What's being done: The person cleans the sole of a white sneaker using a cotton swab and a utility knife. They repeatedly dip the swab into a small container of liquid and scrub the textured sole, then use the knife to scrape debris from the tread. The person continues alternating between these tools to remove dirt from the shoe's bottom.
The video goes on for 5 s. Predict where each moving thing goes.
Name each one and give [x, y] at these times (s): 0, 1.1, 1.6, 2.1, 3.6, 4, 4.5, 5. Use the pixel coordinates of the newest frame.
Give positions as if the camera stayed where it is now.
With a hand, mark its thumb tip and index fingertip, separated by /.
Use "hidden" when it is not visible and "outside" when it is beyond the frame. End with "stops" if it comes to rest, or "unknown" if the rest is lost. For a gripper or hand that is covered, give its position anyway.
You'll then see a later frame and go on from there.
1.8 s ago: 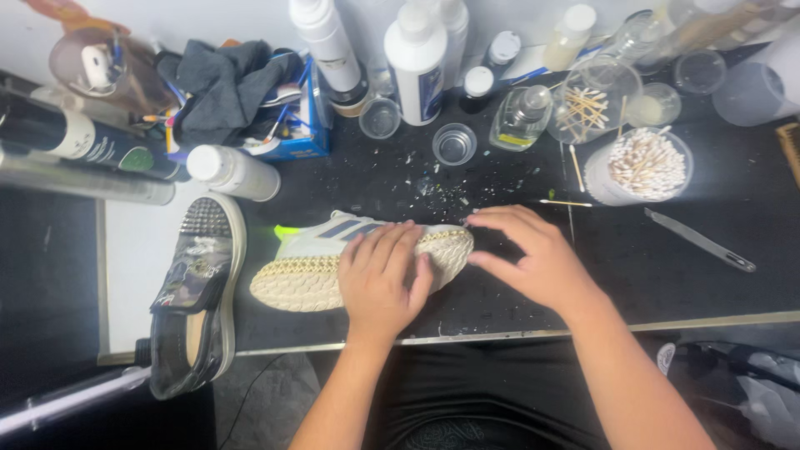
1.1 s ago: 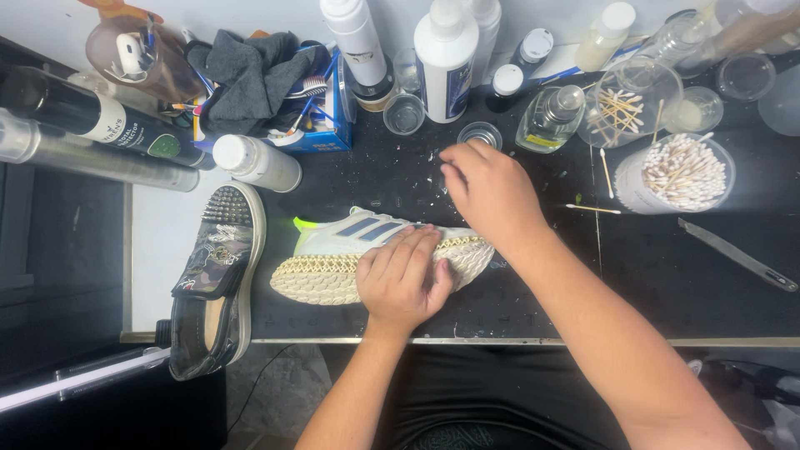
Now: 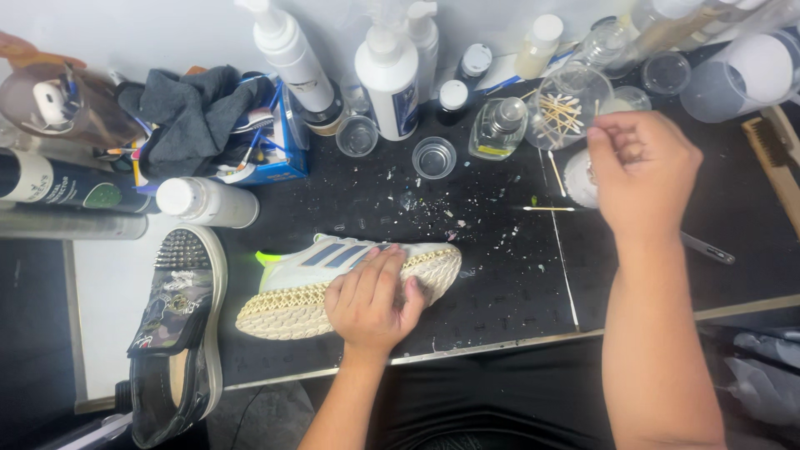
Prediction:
wooden cotton swab: [549, 209] [520, 219] [446, 161] [445, 160] [457, 236] stops
left hand: [411, 270]/[400, 251] [411, 269]/[403, 247] [409, 268]/[398, 246] [408, 267]/[397, 248] [417, 256]/[395, 244] stops
right hand: [595, 130]/[600, 121] [528, 222]/[533, 217] [448, 168]/[453, 166] [446, 163]/[450, 163] [456, 235]/[456, 230] [452, 230]/[452, 227] stops

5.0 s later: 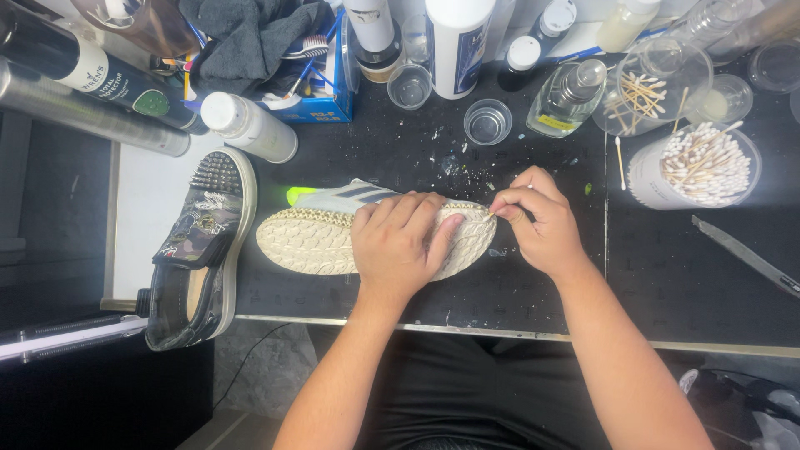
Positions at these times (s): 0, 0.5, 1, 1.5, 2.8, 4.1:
wooden cotton swab: [499, 209] [495, 204] [501, 199] [512, 203] [625, 77] [506, 206]
right hand: [493, 206]/[494, 204] [491, 201]/[494, 198] [492, 202]/[496, 198] [512, 203]/[514, 197] [633, 77]/[640, 82] [504, 214]/[508, 204]

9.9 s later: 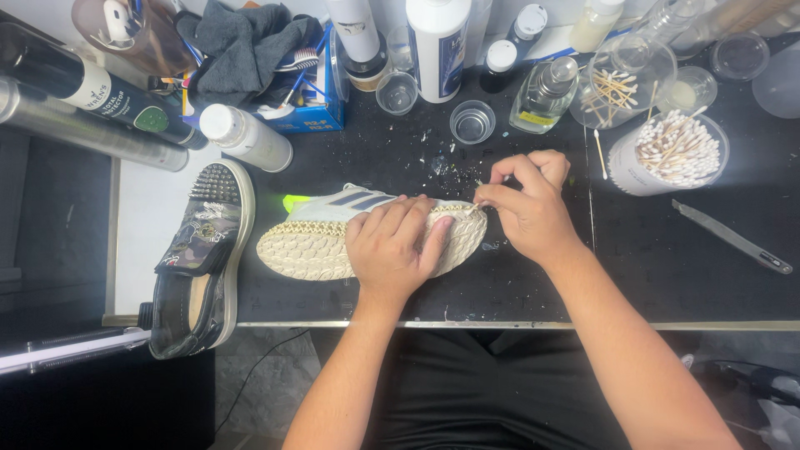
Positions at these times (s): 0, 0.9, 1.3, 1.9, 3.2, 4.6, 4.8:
wooden cotton swab: [484, 201] [544, 160] [574, 139] [630, 91] stops
gray metal utility knife: [732, 238] [732, 238] [732, 238] [752, 233] [527, 227] [517, 202] [519, 206]
left hand: [445, 217]/[429, 201] [449, 219]/[433, 201] [451, 218]/[435, 201] [456, 212]/[442, 196] [449, 213]/[429, 214] [440, 219]/[423, 219] [439, 219]/[422, 218]
right hand: [486, 205]/[480, 203] [501, 212]/[493, 207] [574, 140]/[586, 132] [724, 230]/[754, 209] [536, 233]/[521, 214] [497, 221]/[478, 212] [499, 226]/[480, 217]

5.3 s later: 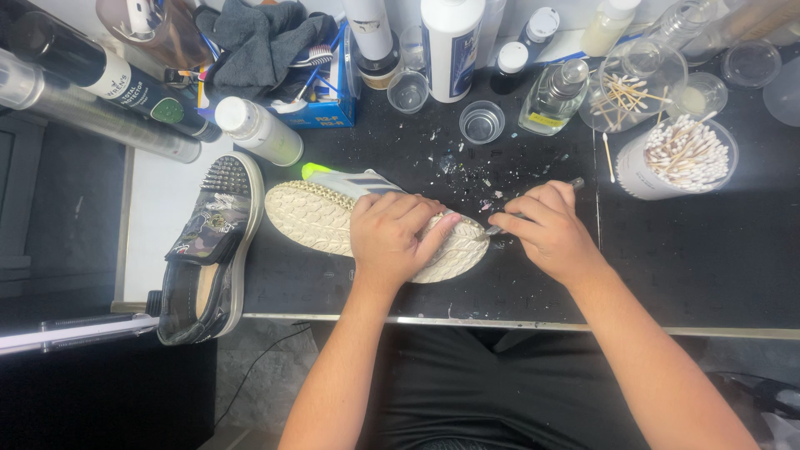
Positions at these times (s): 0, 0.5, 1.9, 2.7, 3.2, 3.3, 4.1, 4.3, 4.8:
right hand: [509, 226]/[494, 219] [509, 225]/[496, 217] [487, 233]/[490, 217] stops

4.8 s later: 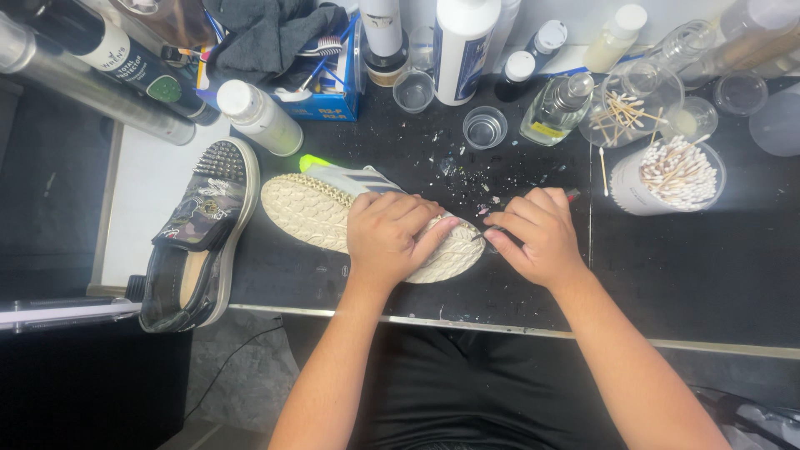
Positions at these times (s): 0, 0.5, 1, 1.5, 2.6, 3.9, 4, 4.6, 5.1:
right hand: [487, 232]/[490, 220] [485, 231]/[490, 219] [485, 233]/[490, 221] [484, 231]/[488, 219] [510, 229]/[491, 219] [484, 240]/[492, 224] [484, 240]/[490, 223] [485, 235]/[494, 220] [489, 245]/[490, 226]

